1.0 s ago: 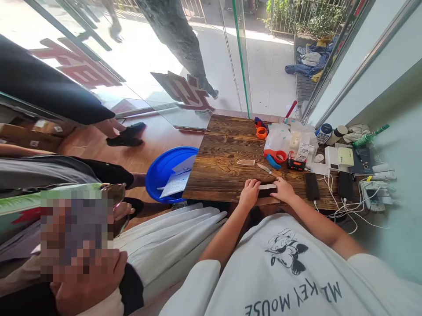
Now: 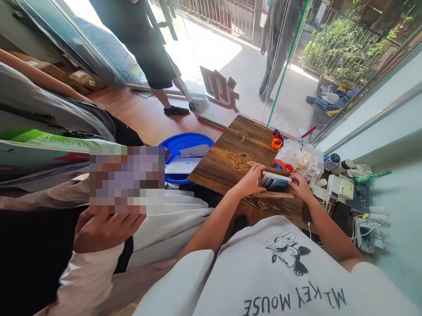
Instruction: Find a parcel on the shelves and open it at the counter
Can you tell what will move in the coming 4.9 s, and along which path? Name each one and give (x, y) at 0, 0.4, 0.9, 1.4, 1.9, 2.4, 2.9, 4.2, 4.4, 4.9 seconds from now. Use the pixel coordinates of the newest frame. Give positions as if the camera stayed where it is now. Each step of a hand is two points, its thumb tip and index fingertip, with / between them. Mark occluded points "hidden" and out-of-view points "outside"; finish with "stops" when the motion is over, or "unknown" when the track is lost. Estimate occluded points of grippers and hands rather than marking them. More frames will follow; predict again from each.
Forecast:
small brown cardboard box: (275, 183) (282, 175) (271, 191) (272, 191) (272, 195) (273, 191) (273, 195) (269, 187) stops
left hand: (265, 192)/(268, 170) (268, 184)/(274, 161) (261, 195)/(265, 187) (260, 193)/(266, 190) (263, 197)/(269, 191) (262, 188)/(265, 183) (265, 198)/(266, 192) (259, 167)/(261, 163) stops
right hand: (288, 181)/(287, 179) (293, 176)/(292, 172) (281, 197)/(277, 196) (277, 198)/(275, 196) (272, 202)/(273, 192) (279, 195)/(281, 188) (276, 198)/(275, 197) (283, 176)/(280, 179) stops

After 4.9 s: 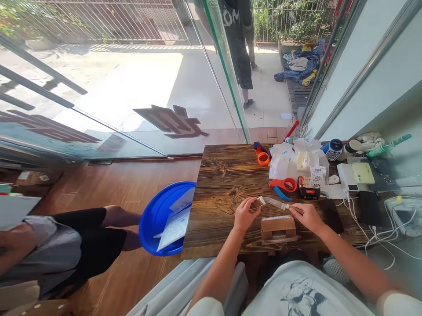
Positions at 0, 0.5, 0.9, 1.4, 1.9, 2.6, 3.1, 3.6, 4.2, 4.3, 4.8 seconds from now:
small brown cardboard box: (279, 229) (279, 229) (279, 229) (277, 228) (281, 238) (281, 230) (319, 244) (327, 251) (283, 233) (282, 232) (277, 228)
small knife with wooden handle: (282, 205) (283, 206) (276, 209) (255, 180) stops
beige knife sheath: (258, 202) (259, 203) (267, 208) (245, 178) stops
left hand: (257, 206)/(257, 199) (258, 207)/(260, 200) (265, 211)/(270, 205) (262, 195)/(259, 181) (274, 246)/(279, 224) (277, 238)/(260, 218) (332, 271)/(298, 236) (341, 298)/(301, 239) (277, 232)/(265, 229) (272, 231)/(266, 229) (270, 223)/(265, 222)
right hand: (290, 209)/(288, 212) (290, 209)/(289, 212) (276, 207)/(277, 212) (285, 230)/(288, 210) (284, 251)/(278, 223) (282, 239)/(277, 213) (317, 230)/(304, 246) (346, 267)/(316, 234) (294, 234)/(281, 228) (295, 237)/(282, 237) (289, 242)/(279, 237)

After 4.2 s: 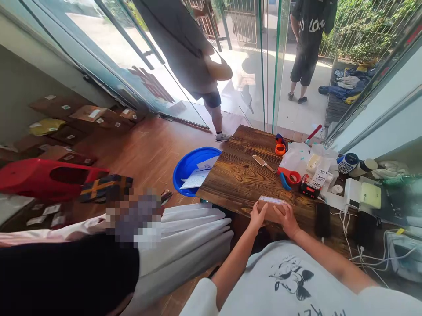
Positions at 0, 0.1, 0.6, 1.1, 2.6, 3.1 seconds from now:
small brown cardboard box: (272, 211) (271, 211) (269, 206) (278, 200) (246, 190) (246, 190)
left hand: (267, 204)/(259, 201) (263, 202)/(259, 203) (265, 198)/(261, 197) (271, 206)/(272, 191) (254, 189)/(232, 185) (288, 200)/(278, 191)
right hand: (280, 219)/(272, 207) (280, 222)/(269, 216) (274, 222)/(267, 215) (270, 219)/(296, 202) (301, 214)/(304, 208) (330, 215)/(339, 215)

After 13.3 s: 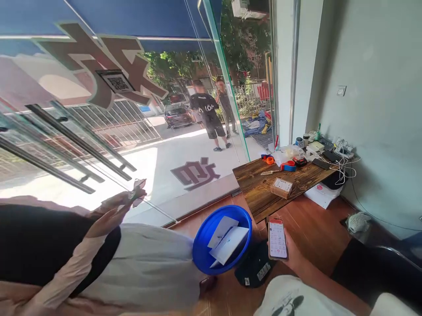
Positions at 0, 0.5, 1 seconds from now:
small brown cardboard box: (282, 188) (282, 188) (274, 188)

